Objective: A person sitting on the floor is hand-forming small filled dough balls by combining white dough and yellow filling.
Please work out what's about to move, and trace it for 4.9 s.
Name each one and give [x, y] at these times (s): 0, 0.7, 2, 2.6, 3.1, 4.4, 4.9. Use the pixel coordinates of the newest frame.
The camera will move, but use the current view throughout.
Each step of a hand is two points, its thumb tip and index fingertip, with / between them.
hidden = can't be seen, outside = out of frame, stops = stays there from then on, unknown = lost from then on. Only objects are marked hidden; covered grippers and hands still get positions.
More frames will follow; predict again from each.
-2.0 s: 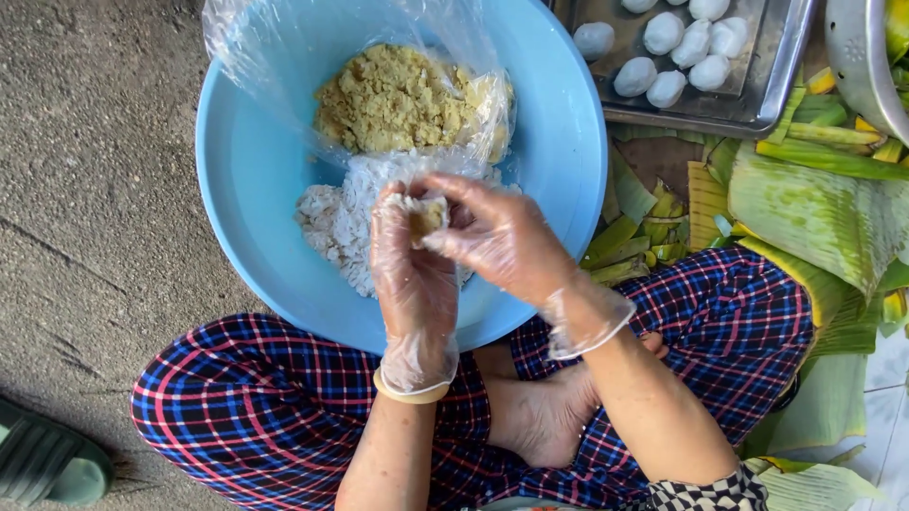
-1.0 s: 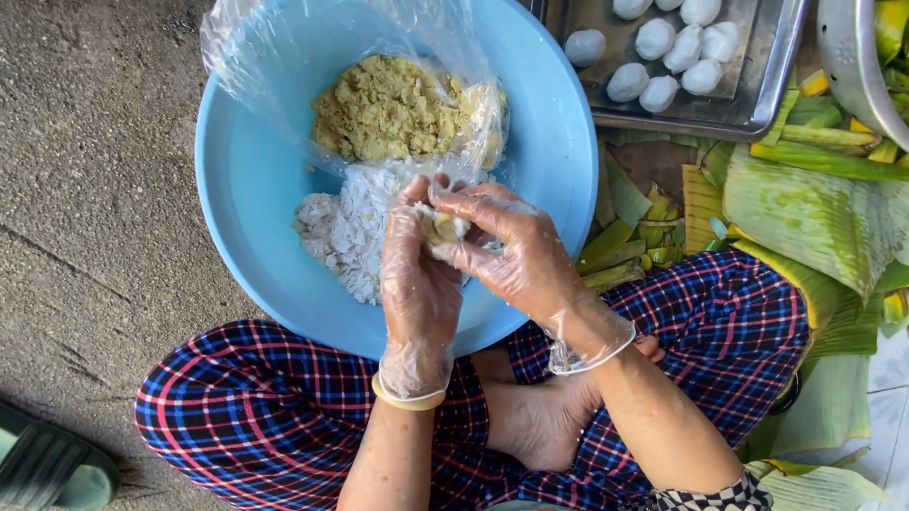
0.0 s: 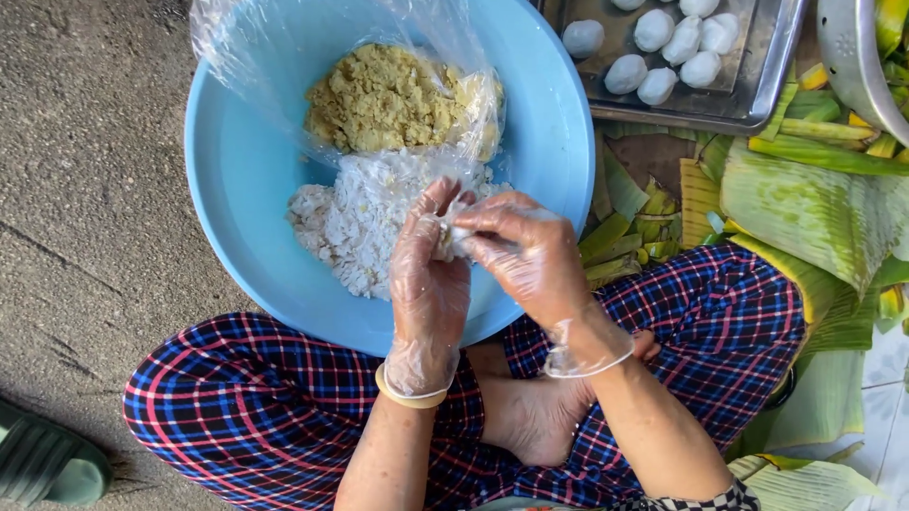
white filled dough ball: [454, 230] [456, 230] [474, 260] [428, 242] [428, 237] hidden [490, 260]
left hand: [432, 220]/[442, 183] [422, 216]/[447, 195] [452, 275]/[466, 241] [404, 232]/[403, 206] [408, 219]/[415, 188] [376, 206]/[355, 135] [475, 271]/[455, 195]
right hand: [459, 246]/[452, 219] [456, 255]/[445, 221] [480, 304]/[481, 293] [460, 247]/[461, 224] [482, 255]/[461, 217] [435, 264]/[402, 228] [498, 211]/[457, 150]

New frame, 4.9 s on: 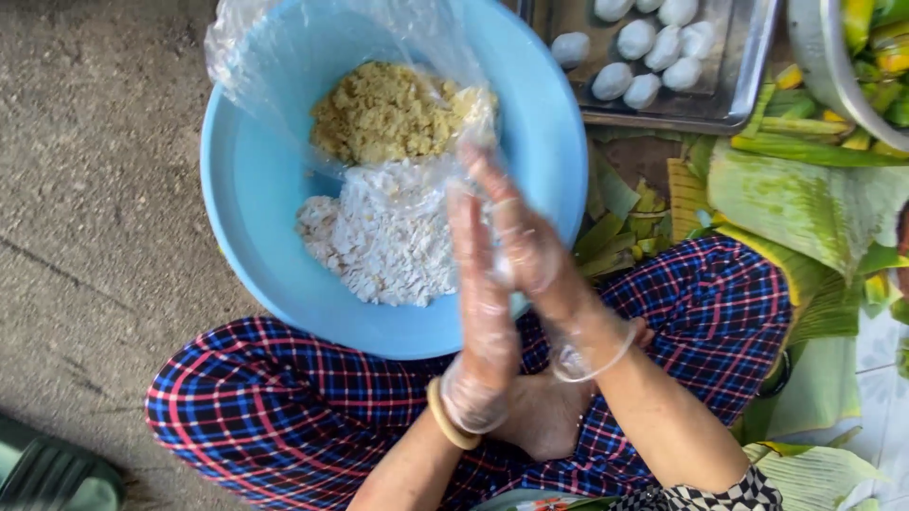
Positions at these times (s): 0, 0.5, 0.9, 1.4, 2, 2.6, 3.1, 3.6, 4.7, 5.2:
white filled dough ball: [498, 263] [488, 271] [480, 278] [649, 44] [596, 31] stops
white filled dough ball: hidden hidden hidden hidden hidden [379, 194] [459, 232] [461, 229] [432, 226] [453, 216]
left hand: [492, 272]/[468, 200] [464, 246]/[450, 187] [452, 249]/[406, 191] [240, 276]/[223, 200] [120, 333]/[87, 275] [269, 205]/[254, 171] [439, 217]/[440, 180] [454, 222]/[447, 201] [435, 221]/[424, 194] [459, 232]/[437, 186]
right hand: [510, 212]/[465, 156] [465, 264]/[432, 217] [465, 285]/[413, 232] [612, 43]/outside [348, 258]/[297, 192] [399, 205]/[373, 173] [463, 258]/[452, 206] [467, 242]/[460, 219] [510, 267]/[482, 203] [475, 229]/[468, 210]

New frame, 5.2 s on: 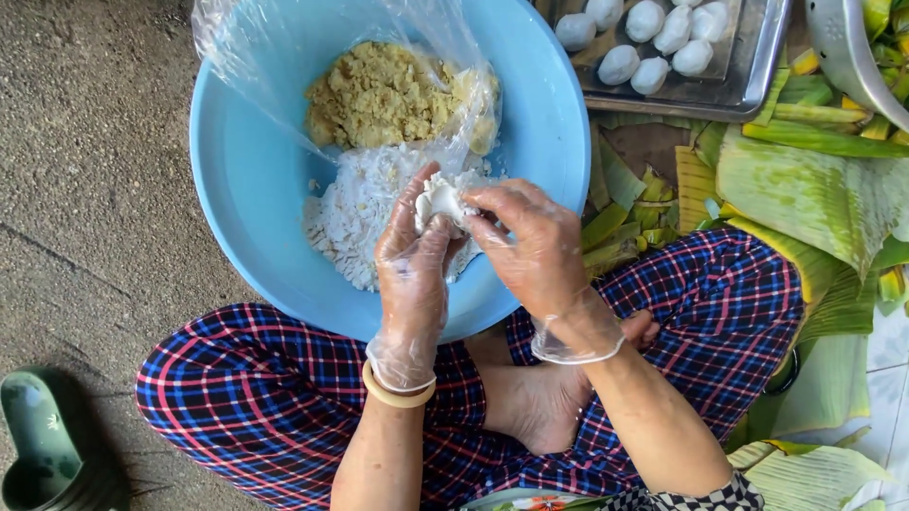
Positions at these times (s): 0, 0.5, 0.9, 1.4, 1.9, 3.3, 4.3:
white filled dough ball: [445, 204] [402, 205] [349, 212] [427, 212] [288, 235] [385, 185] [341, 200]
lump of yellow filling: hidden hidden hidden hidden hidden [407, 169] [343, 206]
left hand: [451, 221]/[430, 172] [427, 198]/[403, 174] [333, 198]/[325, 174] [406, 208]/[413, 177] [279, 225]/[251, 191] [352, 190]/[372, 140] [317, 206]/[310, 164]
right hand: [467, 218]/[459, 197] [478, 255]/[469, 249] [468, 246]/[448, 201] [446, 210]/[436, 192] [470, 241]/[458, 225] [419, 191]/[393, 157] [396, 129]/[385, 116]

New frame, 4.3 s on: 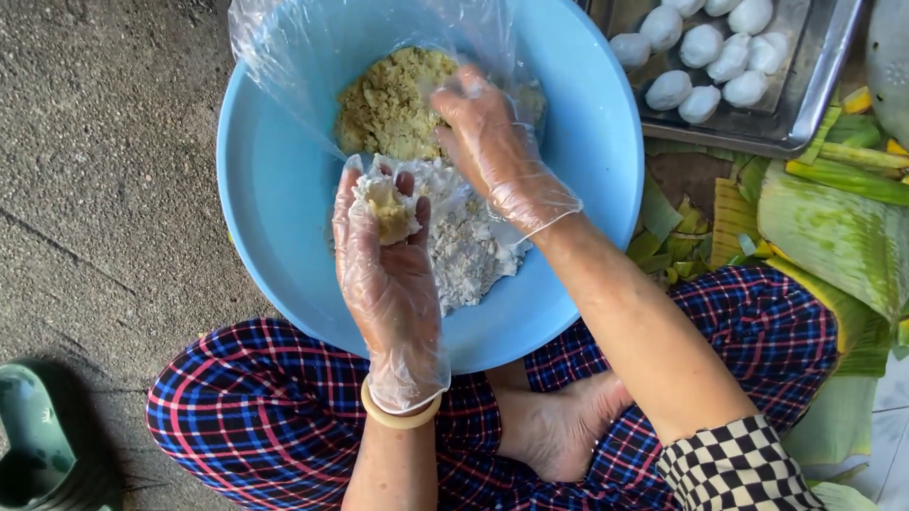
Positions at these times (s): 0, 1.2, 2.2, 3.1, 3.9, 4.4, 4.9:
white filled dough ball: [386, 209] [462, 211] [484, 226] [500, 236] [497, 237] [494, 238] [501, 246]
lump of yellow filling: [388, 214] [460, 218] hidden hidden hidden hidden hidden
left hand: [365, 214]/[354, 167] [439, 212]/[448, 170] [464, 213]/[479, 183] [469, 226]/[487, 195] [480, 223]/[498, 224] [476, 227]/[481, 182] [485, 229]/[491, 188]
right hand: [438, 135]/[429, 121] [460, 228]/[476, 147] [491, 241]/[479, 210] [505, 240]/[503, 216] [494, 255]/[484, 241] [496, 258]/[485, 232] [505, 246]/[503, 240]

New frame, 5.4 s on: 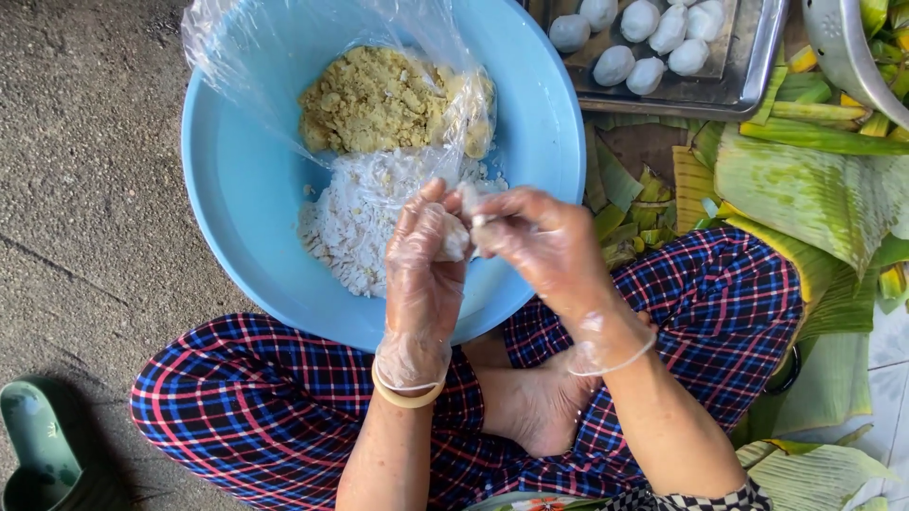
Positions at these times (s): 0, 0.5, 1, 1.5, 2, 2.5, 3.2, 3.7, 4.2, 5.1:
white filled dough ball: [450, 237] hidden hidden hidden [497, 294] hidden hidden outside outside outside
left hand: [430, 212]/[435, 185] [382, 225]/[441, 180] [428, 243]/[398, 171] [413, 228]/[370, 169] [412, 271]/[387, 208] [366, 230]/[384, 174] [429, 234]/[470, 187] [390, 235]/[411, 192] [491, 264]/[501, 209] [502, 282]/[478, 220]
right hand: [479, 235]/[478, 217] [435, 246]/[413, 207] [462, 205]/[442, 204] [429, 283]/[422, 290] [483, 237]/[445, 168] [432, 279]/[417, 210] [470, 268]/[458, 223] outside [505, 186]/[493, 163] [508, 252]/[512, 189]

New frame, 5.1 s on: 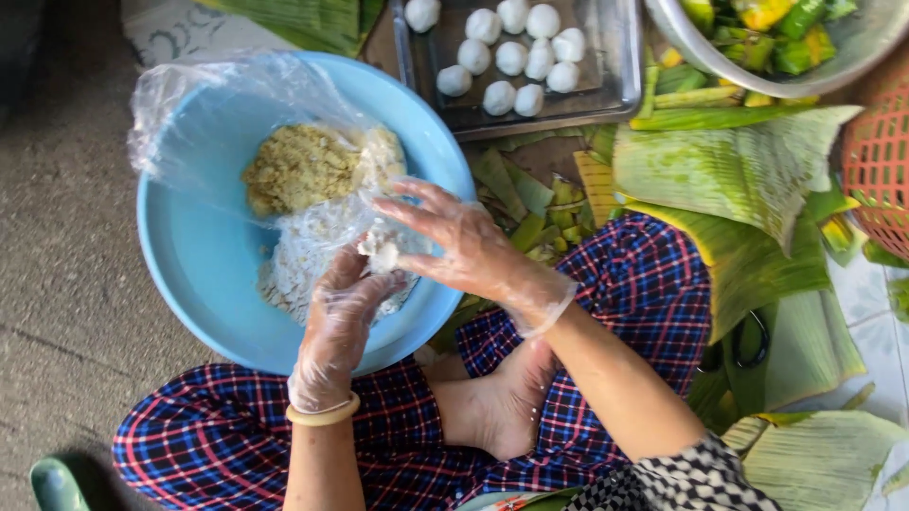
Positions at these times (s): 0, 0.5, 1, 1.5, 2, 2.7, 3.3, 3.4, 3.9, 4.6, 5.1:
white dough piece: [381, 251] [380, 244] [371, 250] [382, 246] [379, 259] [355, 251] [357, 250] [351, 244] [358, 246] [250, 254] [271, 247]
left hand: [397, 284]/[379, 236] [388, 240]/[390, 223] [380, 252]/[384, 232] [392, 266]/[378, 223] [388, 257]/[381, 236] [349, 248]/[342, 228] [376, 255]/[348, 216] [365, 248]/[357, 223] [373, 259]/[352, 214] [245, 249]/[227, 238] [281, 239]/[256, 228]
right hand: [395, 256]/[373, 201] [409, 266]/[374, 230] [393, 301]/[347, 252] [405, 274]/[371, 231] [393, 262]/[377, 248] [383, 257]/[373, 237] [371, 251]/[366, 237] [377, 258]/[360, 237] [368, 238]/[367, 202] [331, 156]/[311, 150] [319, 169]/[306, 159]

